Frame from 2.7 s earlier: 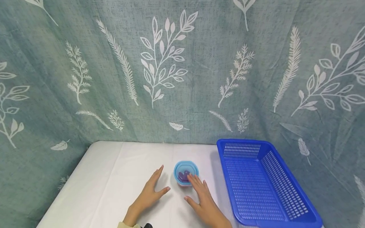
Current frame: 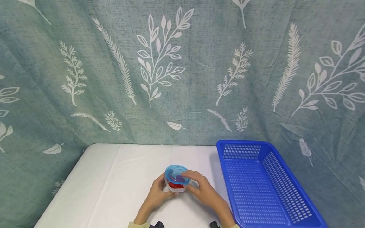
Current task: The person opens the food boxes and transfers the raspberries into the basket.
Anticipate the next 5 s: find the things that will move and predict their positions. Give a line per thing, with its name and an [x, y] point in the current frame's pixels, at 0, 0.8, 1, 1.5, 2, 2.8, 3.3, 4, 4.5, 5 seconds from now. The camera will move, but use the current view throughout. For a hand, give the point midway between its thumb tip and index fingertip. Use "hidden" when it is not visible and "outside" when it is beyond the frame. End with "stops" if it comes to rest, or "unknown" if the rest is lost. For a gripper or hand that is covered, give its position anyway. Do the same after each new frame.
blue plastic lid: [178, 174] [178, 171] [178, 168] [179, 160] [185, 153] [186, 155] [187, 156] stops
right hand: [188, 178] [188, 172] [188, 167] [187, 158] [194, 148] stops

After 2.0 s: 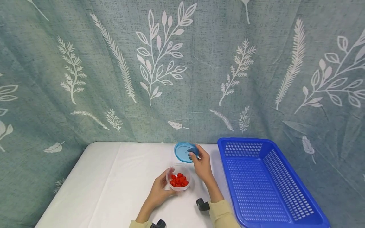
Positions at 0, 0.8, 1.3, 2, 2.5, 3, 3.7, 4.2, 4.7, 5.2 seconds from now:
right hand: [195, 147] [196, 148] [196, 149] [195, 150] [195, 149] [194, 148] [184, 158] [183, 169] [184, 176] [184, 178]

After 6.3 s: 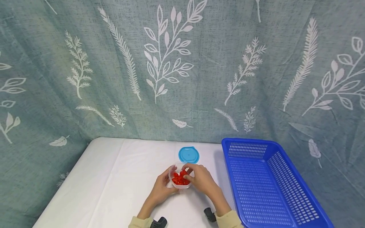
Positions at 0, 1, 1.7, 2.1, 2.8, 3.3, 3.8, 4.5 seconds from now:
red raspberry: [184, 173] [184, 176] [199, 173] [216, 159] [232, 141] [235, 142] [239, 142] [239, 151]
right hand: [187, 172] [186, 174] [200, 171] [217, 158] [232, 141] [235, 141] [239, 141] [239, 150]

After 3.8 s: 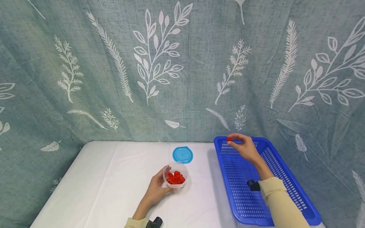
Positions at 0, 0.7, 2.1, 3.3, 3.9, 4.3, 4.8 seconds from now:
red raspberry: [229, 139] [230, 148] [225, 158] stops
right hand: [230, 139] [231, 148] [228, 155] [196, 138] [182, 167] [181, 172] [182, 174]

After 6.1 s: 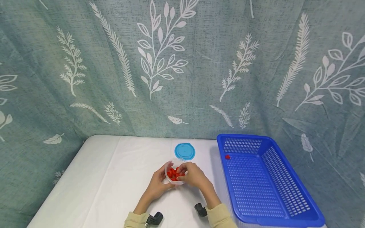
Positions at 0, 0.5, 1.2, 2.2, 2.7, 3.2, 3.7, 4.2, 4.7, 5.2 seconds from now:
red raspberry: hidden [180, 172] [179, 169] [184, 169] [210, 150] [235, 132] [237, 132] [237, 143] [235, 153] [235, 157]
right hand: [183, 175] [183, 171] [182, 168] [188, 168] [213, 151] [236, 133] [240, 132] [239, 142] [236, 153] [236, 157]

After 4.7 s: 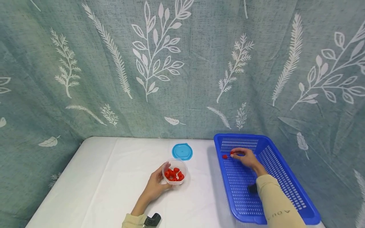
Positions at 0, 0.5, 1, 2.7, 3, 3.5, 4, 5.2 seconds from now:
red raspberry: [232, 153] [232, 157] [232, 157] [235, 160] stops

